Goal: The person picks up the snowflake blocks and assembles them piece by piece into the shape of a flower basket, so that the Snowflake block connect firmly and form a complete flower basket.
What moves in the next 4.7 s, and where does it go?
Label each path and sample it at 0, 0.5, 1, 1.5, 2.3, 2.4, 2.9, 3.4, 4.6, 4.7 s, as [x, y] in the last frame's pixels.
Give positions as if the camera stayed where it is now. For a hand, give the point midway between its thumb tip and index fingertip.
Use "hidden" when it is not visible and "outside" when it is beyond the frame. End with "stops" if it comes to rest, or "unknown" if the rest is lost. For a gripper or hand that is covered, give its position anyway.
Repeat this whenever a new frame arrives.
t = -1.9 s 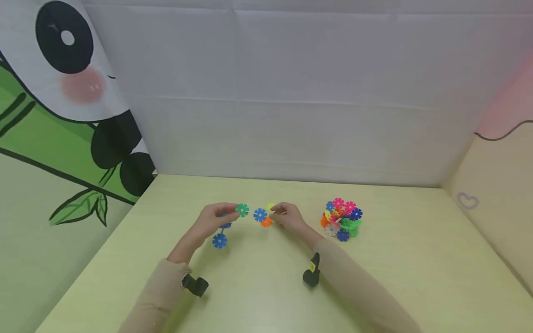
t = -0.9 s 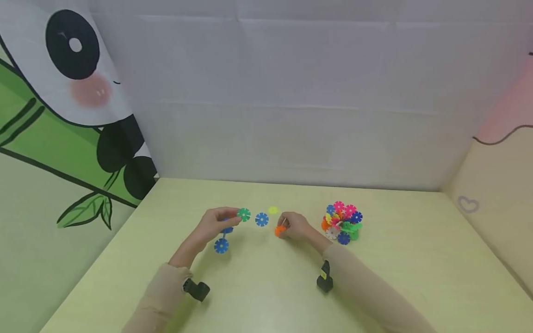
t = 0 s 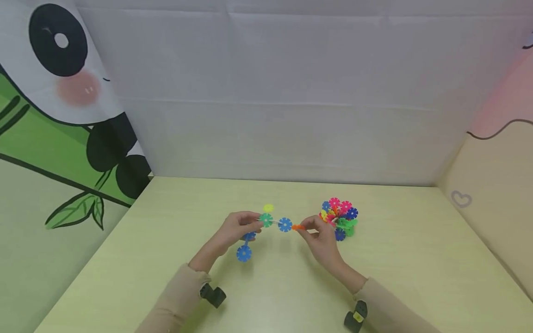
arched chain of blue and green snowflake blocks: [266, 220] [265, 218] [268, 221] [267, 222] [266, 223] [268, 223] [252, 216] [235, 222] [246, 222] [248, 222]
orange snowflake block: [297, 228] [296, 227] [297, 221] [296, 221] [294, 219] [294, 219] [282, 216] [260, 231] [275, 225] [277, 224]
yellow snowflake block: [268, 207] [268, 207] [268, 207] [268, 207] [268, 207] [268, 207] [268, 207] [268, 207] [287, 221] [289, 222]
left hand: [255, 220] [255, 219] [264, 221] [274, 217] [278, 219] [279, 219] [263, 213] [245, 221] [257, 219] [258, 218]
right hand: [291, 228] [291, 228] [291, 222] [288, 222] [287, 221] [286, 221] [280, 214] [267, 204] [280, 218] [283, 219]

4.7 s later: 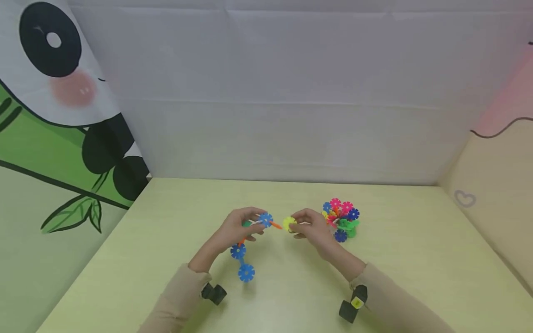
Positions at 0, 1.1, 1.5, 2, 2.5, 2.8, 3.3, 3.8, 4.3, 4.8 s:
arched chain of blue and green snowflake blocks: [247, 224] [254, 226] [258, 226] [261, 228] [270, 217] [275, 221] [291, 207] [286, 207] [278, 206] [275, 208]
orange snowflake block: [277, 226] [284, 225] [286, 230] [288, 230] [300, 217] [305, 221] [314, 228] [309, 225] [299, 224] [297, 226]
yellow snowflake block: [289, 224] [295, 230] [296, 234] [296, 235] [306, 222] [306, 245] [313, 238] [311, 233] [302, 231] [299, 233]
left hand: [258, 220] [265, 221] [269, 222] [271, 222] [267, 218] [267, 223] [265, 219] [261, 217] [253, 217] [250, 218]
right hand: [283, 221] [290, 227] [289, 230] [289, 231] [300, 220] [291, 221] [301, 221] [316, 211] [346, 205] [340, 208]

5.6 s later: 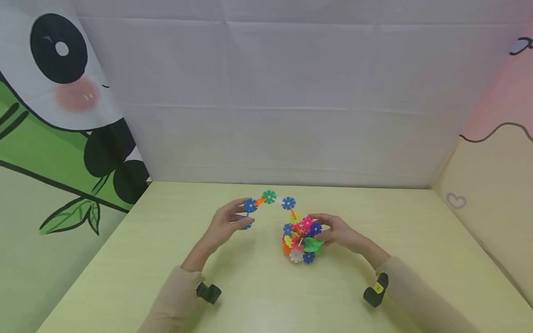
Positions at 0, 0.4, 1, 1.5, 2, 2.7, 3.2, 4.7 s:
arched chain of blue and green snowflake blocks: [269, 197] [276, 199] [299, 203] [302, 213] [309, 217] [310, 220] [311, 220] [307, 211]
orange snowflake block: [293, 214] [300, 215] [321, 223] [325, 233] [329, 237] [330, 236] [331, 234] [329, 225]
yellow snowflake block: [297, 219] [303, 221] [320, 230] [326, 239] [327, 242] [328, 242] [330, 238] [327, 230]
left hand: [245, 209] [252, 211] [267, 226] [268, 234] [274, 237] [275, 236] [275, 236] [276, 232]
right hand: [303, 227] [301, 226] [314, 229] [320, 237] [321, 241] [322, 241] [325, 236] [325, 228]

